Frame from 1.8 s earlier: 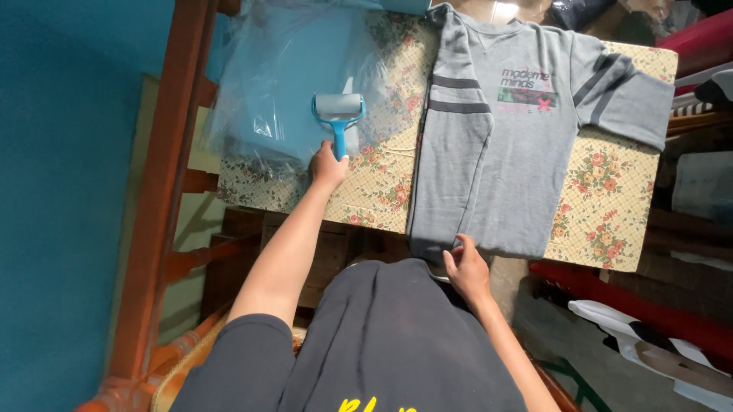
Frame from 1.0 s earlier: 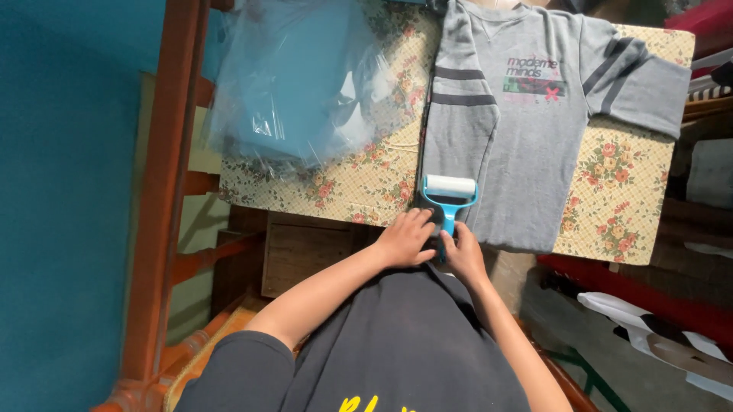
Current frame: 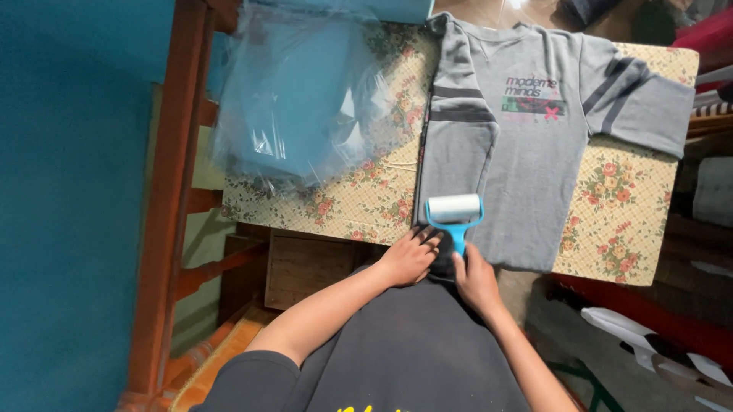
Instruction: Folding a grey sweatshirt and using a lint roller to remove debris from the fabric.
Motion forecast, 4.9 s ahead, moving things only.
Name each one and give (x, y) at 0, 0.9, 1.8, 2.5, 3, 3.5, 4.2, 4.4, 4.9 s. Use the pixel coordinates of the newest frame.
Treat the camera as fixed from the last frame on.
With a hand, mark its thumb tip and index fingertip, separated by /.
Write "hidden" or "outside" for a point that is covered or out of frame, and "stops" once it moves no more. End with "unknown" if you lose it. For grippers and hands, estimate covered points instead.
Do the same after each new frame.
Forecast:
grey sweatshirt: (506, 147) (506, 147) (506, 146) (482, 148) (471, 149) (479, 151) (461, 145) (464, 144) (469, 149)
blue lint roller: (456, 225) (422, 153) (405, 154) stops
left hand: (427, 269)/(436, 251) (415, 170)/(412, 170) (463, 131)/(438, 111) (475, 39)/(460, 37) unknown
right hand: (455, 252)/(458, 244) (489, 184)/(501, 167) (619, 102)/(652, 83) (521, 264)/(535, 256) (483, 282)/(496, 280) (442, 273)/(458, 264) (483, 236)/(494, 235) (487, 254)/(496, 256) (537, 129)/(545, 110)

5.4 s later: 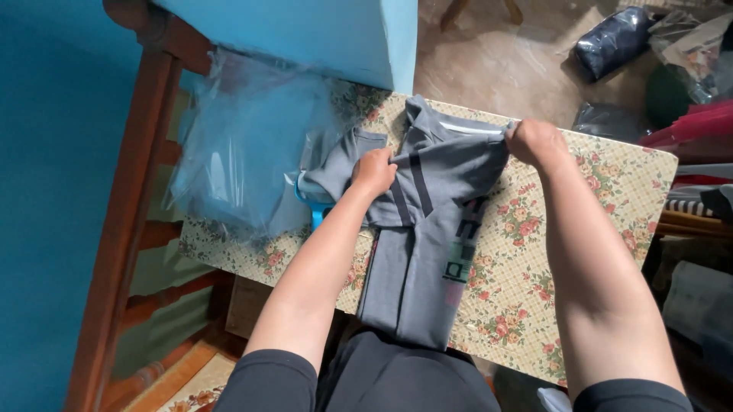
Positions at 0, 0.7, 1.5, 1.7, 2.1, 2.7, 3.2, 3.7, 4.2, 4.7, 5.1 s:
blue lint roller: (315, 206) (315, 206) (315, 206) (321, 223) (401, 328) (442, 282) (503, 178) (472, 181) (427, 211) (454, 163) (371, 227)
left hand: (397, 169)/(392, 160) (339, 160)/(328, 154) (285, 159)/(291, 156) (283, 155)/(286, 150) (272, 190)/(266, 191) (406, 332)/(419, 299) (406, 333)/(420, 301) (412, 324)/(427, 285) (409, 321)/(417, 287) (404, 308)/(410, 274) (336, 262)/(333, 229)
right hand: (513, 130)/(519, 135) (420, 230)/(432, 195) (311, 252)/(310, 236) (325, 266)/(319, 254) (397, 365)/(407, 331) (431, 302)/(450, 282) (485, 195)/(506, 186) (464, 206)/(484, 188) (428, 235)/(440, 216) (447, 187)/(462, 178) (375, 251)/(386, 231)

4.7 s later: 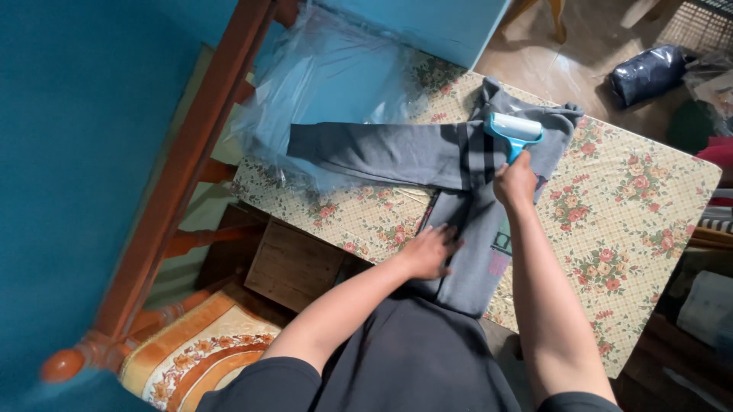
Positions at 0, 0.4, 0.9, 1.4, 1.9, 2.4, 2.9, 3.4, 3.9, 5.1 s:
blue lint roller: (515, 142) (433, 189) (399, 164) (387, 144) (368, 143) (575, 283) (606, 295) stops
left hand: (449, 271)/(460, 240) (388, 220)/(389, 188) (384, 226)/(384, 197) (365, 206)/(366, 183) (344, 209)/(340, 176) (311, 153)/(288, 143) (317, 136)/(319, 136) (466, 336)/(468, 334) (440, 338)/(450, 337) (414, 286)/(402, 273)
right hand: (502, 166)/(518, 159) (428, 214)/(442, 197) (389, 189)/(402, 179) (377, 170)/(390, 159) (369, 170)/(377, 158) (554, 298)/(571, 296) (585, 303)/(617, 312) (483, 284)/(509, 255) (457, 327)/(452, 324) (468, 331)/(476, 333)

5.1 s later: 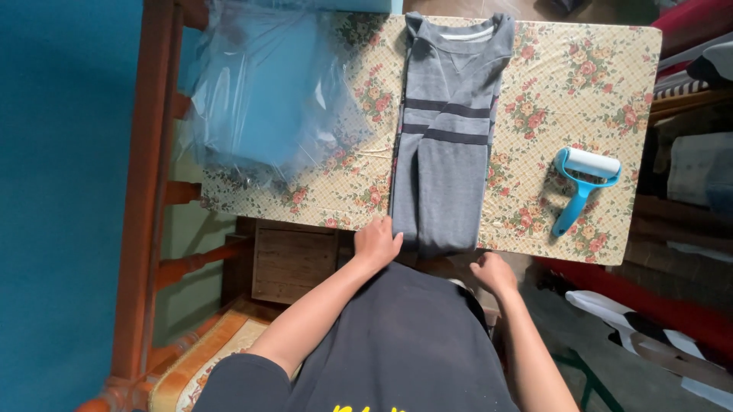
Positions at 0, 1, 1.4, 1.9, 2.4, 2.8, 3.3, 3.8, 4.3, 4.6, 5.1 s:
grey sweatshirt: (447, 143) (456, 128) (459, 128) (455, 132) stops
blue lint roller: (584, 187) (584, 187) (584, 187) (584, 187) (584, 187) (557, 194) (464, 181) (460, 174) (473, 99) (491, 89) (572, 176)
left hand: (402, 237)/(388, 229) (424, 129)/(417, 101) (427, 169)/(411, 159) (421, 167)/(403, 140) (445, 222)/(451, 195) (431, 251)/(450, 237) (428, 262)/(446, 245) (431, 261)/(445, 236) (430, 259)/(448, 233) (418, 257)/(450, 230) (418, 224)/(411, 197)
right hand: (469, 265)/(479, 265) (482, 157)/(492, 147) (478, 181)/(485, 182) (472, 204)/(479, 203) (527, 203)/(559, 194) (535, 218)/(551, 217) (456, 204)/(467, 203) (450, 198)/(465, 201) (465, 122)/(478, 125) (484, 110)/(496, 115) (549, 192)/(578, 193)

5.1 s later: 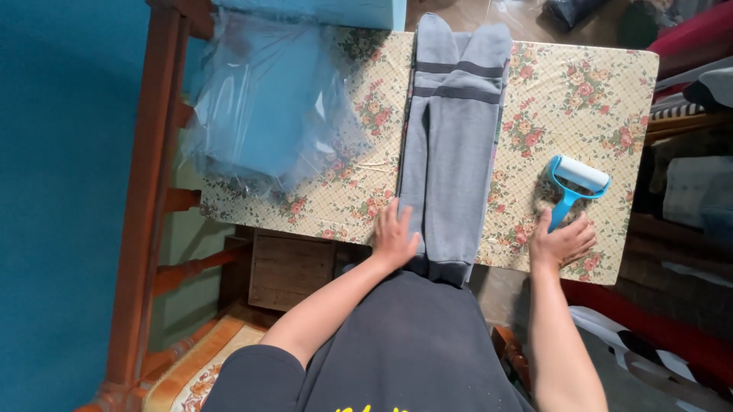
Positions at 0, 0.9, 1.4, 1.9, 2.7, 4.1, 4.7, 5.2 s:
grey sweatshirt: (451, 151) (450, 159) (449, 153) (449, 153) (449, 153) (449, 184) (444, 153) (446, 153)
blue lint roller: (570, 195) (575, 194) (568, 186) (467, 154) (562, 162) (563, 175) stops
left hand: (417, 237)/(411, 211) (398, 257)/(396, 231) (442, 228)/(448, 187) (441, 231)/(448, 185) (400, 239)/(403, 208) (409, 231)/(422, 229) (417, 156)/(408, 155) (405, 111)/(399, 108)
right hand: (548, 210)/(576, 212) (449, 271)/(467, 278) (542, 205)/(558, 203) (457, 174)/(467, 171) (540, 177)/(557, 173) (497, 213)/(482, 210) (471, 164)/(494, 142) (481, 129)/(495, 115)

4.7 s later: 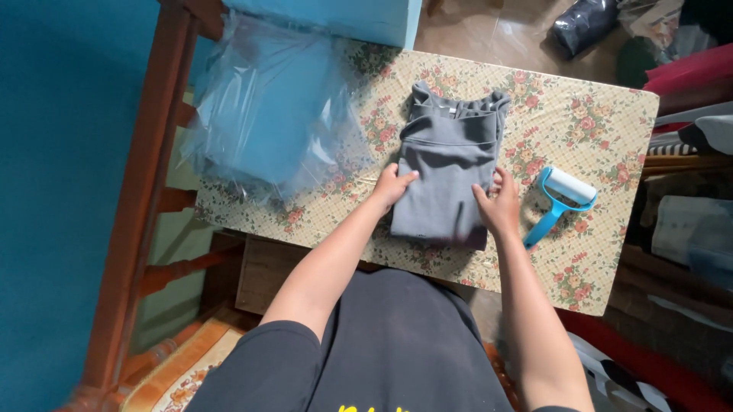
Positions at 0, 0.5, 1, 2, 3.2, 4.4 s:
grey sweatshirt: (447, 172) (448, 170) (446, 166) (451, 156) stops
blue lint roller: (560, 206) (560, 206) (560, 206) (560, 206) (482, 159) (462, 129)
left hand: (420, 172)/(411, 170) (410, 125)/(405, 122) (425, 105)/(397, 109) (425, 213)/(417, 183) (445, 269)/(463, 236) (429, 247)/(448, 225)
right hand: (473, 185)/(497, 166) (486, 151)/(500, 138) (487, 151)/(493, 146) (451, 215)/(468, 190) (473, 180)/(486, 165) (454, 158)/(467, 141)

